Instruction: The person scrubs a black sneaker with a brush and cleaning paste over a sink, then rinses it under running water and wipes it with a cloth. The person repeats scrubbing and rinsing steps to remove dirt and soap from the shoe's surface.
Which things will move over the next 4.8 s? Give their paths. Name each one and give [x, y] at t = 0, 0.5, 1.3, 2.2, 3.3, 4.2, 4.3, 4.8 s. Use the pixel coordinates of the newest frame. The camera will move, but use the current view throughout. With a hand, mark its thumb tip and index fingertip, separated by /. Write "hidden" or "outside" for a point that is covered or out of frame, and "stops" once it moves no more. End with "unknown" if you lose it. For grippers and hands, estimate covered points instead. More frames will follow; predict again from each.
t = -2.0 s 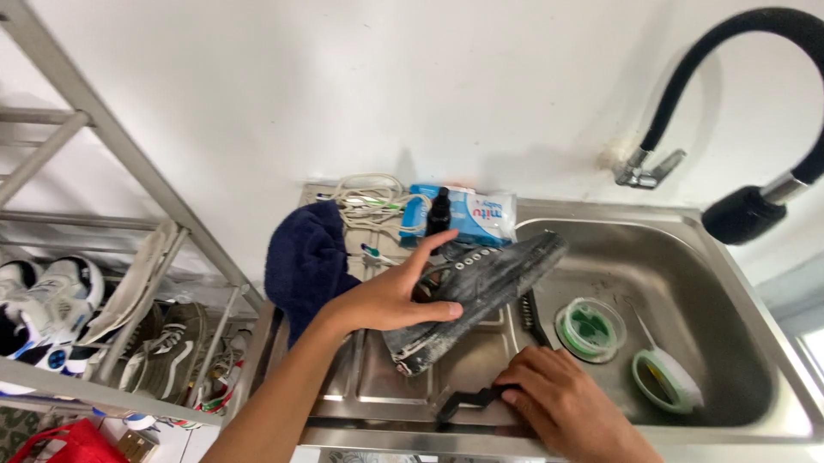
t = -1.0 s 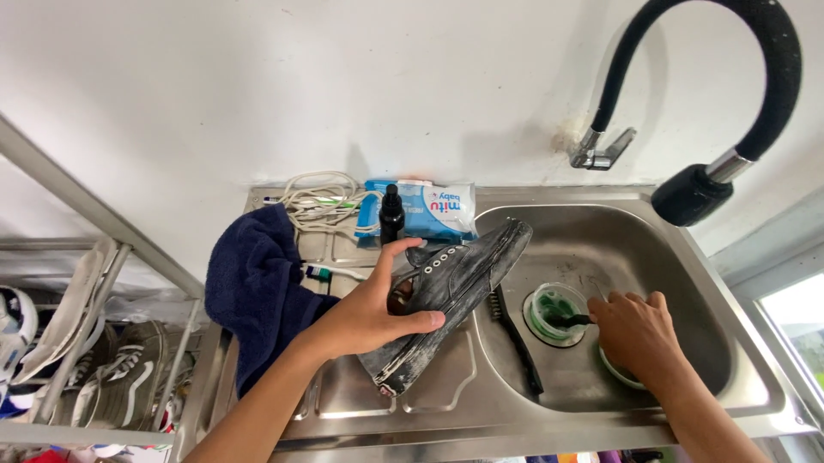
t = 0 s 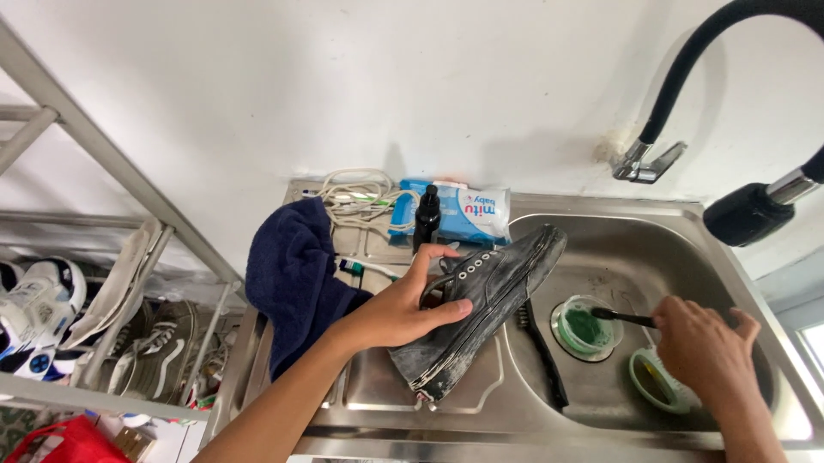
black scrubbing brush: [646, 320] [621, 294] [603, 271] [568, 305] [599, 279] [557, 326] [588, 290] [587, 298]
left hand: [468, 306]/[458, 259] [476, 310]/[445, 255] [482, 304]/[478, 254] [481, 306]/[478, 257] [484, 306]/[481, 258] stops
right hand: [668, 320]/[658, 327] [596, 295]/[613, 299] [548, 284]/[554, 292] [540, 334]/[509, 335] [556, 290]/[546, 300] [539, 371]/[506, 356] [548, 303]/[541, 316] [541, 314]/[532, 325]

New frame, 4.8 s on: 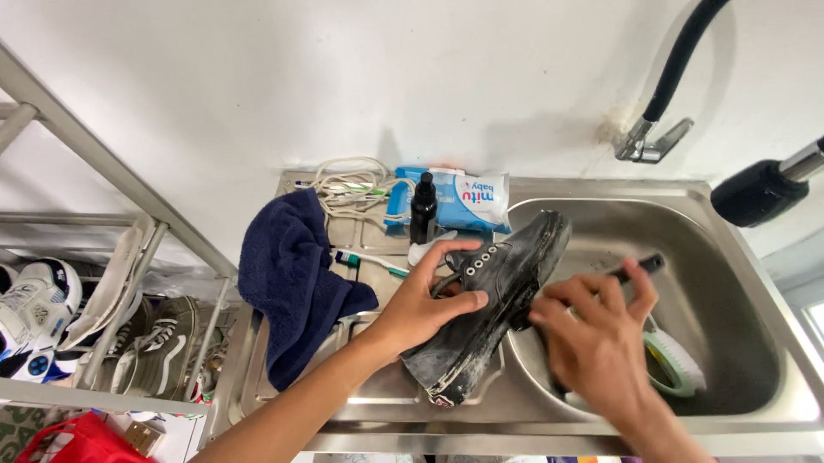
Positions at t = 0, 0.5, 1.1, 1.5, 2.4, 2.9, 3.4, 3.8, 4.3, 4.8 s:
black scrubbing brush: [588, 289] [588, 295] [560, 318] [585, 283] [570, 318] [572, 321] [564, 323] [583, 304] [574, 323] [555, 351]
right hand: [542, 307]/[532, 318] [549, 315]/[534, 323] [516, 340]/[511, 346] [539, 300]/[530, 306] [555, 341]/[522, 336] [531, 345]/[525, 360] [547, 350]/[509, 360] [561, 357]/[528, 334] [543, 357]/[518, 346] [548, 379]/[512, 377]

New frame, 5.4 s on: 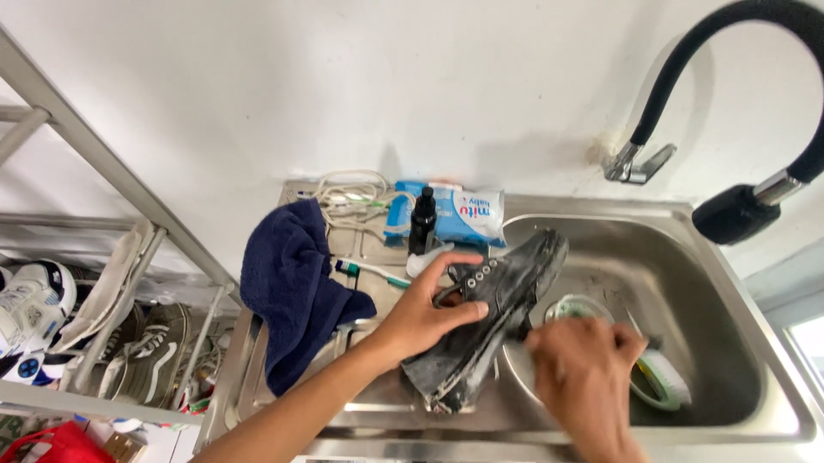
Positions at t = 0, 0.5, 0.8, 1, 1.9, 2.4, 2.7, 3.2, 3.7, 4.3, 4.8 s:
black scrubbing brush: [583, 337] [579, 338] [581, 338] [574, 340] [570, 321] [573, 289] [542, 317] [539, 327] [548, 317] [547, 319] [545, 337]
right hand: [543, 345]/[539, 350] [552, 348]/[533, 353] [542, 347]/[532, 354] [556, 356]/[528, 357] [548, 344]/[532, 324] [541, 322]/[515, 326] [526, 353]/[494, 357] [511, 353]/[489, 357] [543, 352]/[500, 348] [525, 358]/[494, 345] [515, 365]/[497, 370]

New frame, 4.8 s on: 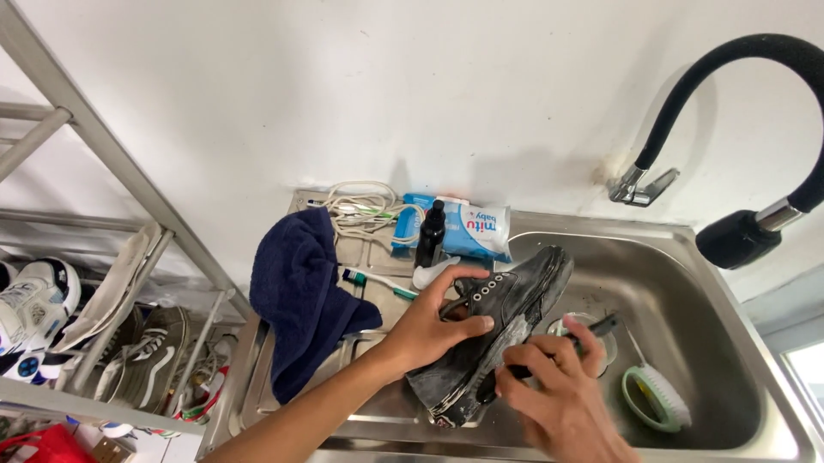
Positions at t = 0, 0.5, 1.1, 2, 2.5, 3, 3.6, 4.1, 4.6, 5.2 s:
black scrubbing brush: [550, 354] [551, 360] [569, 354] [587, 358] [592, 353] [589, 335] [581, 339] [604, 352] [587, 319] [558, 355]
right hand: [519, 380]/[503, 385] [525, 380]/[504, 390] [551, 385]/[521, 372] [551, 360]/[536, 364] [558, 350]/[548, 359] [557, 335]/[547, 352] [548, 354]/[559, 344] [584, 365]/[570, 351] [564, 315]/[576, 324] [522, 348]/[533, 363]

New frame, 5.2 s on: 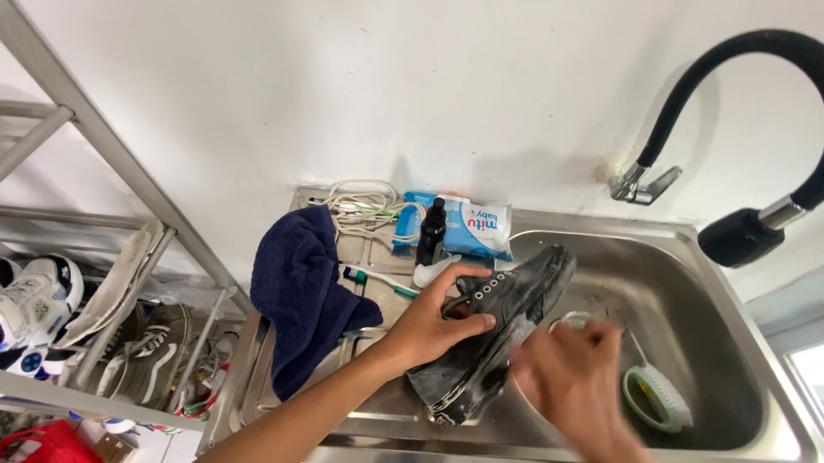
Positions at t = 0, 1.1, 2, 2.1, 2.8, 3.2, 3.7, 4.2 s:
black scrubbing brush: [559, 352] [558, 353] [561, 349] [590, 321] [557, 364] [601, 329] [594, 340] [571, 348]
right hand: [523, 346]/[534, 361] [520, 348]/[525, 362] [541, 349]/[523, 362] [544, 306]/[557, 323] [524, 341]/[531, 361] [562, 304]/[570, 335] [566, 327]/[558, 349] [537, 340]/[532, 357]

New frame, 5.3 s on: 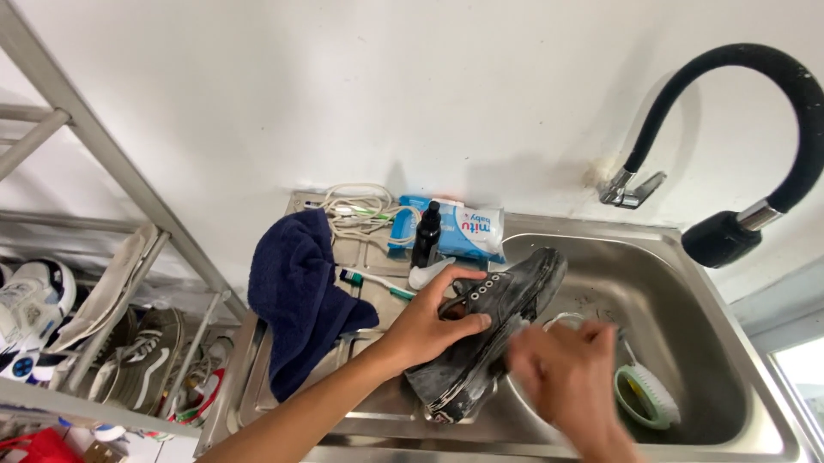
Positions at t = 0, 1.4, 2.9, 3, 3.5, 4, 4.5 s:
black sneaker: [488, 331] [484, 331] [582, 279] [585, 274] [606, 298] [617, 293] [611, 287]
black scrubbing brush: [559, 351] [553, 350] [623, 312] [629, 305] [706, 266] [731, 182] [693, 318]
round tub of green cleaning paste: [570, 337] [570, 337] [604, 323] [617, 312] [666, 300] stops
left hand: [488, 318]/[487, 282] [486, 317]/[484, 279] [575, 272]/[549, 232] [572, 277]/[549, 239] [595, 306]/[579, 272] [607, 304]/[586, 268] [600, 296]/[579, 261]
right hand: [542, 349]/[523, 370] [516, 345]/[525, 371] [578, 349]/[601, 313] [588, 338]/[612, 305] [676, 258]/[684, 260] [703, 177]/[687, 191] [676, 316]/[672, 322]

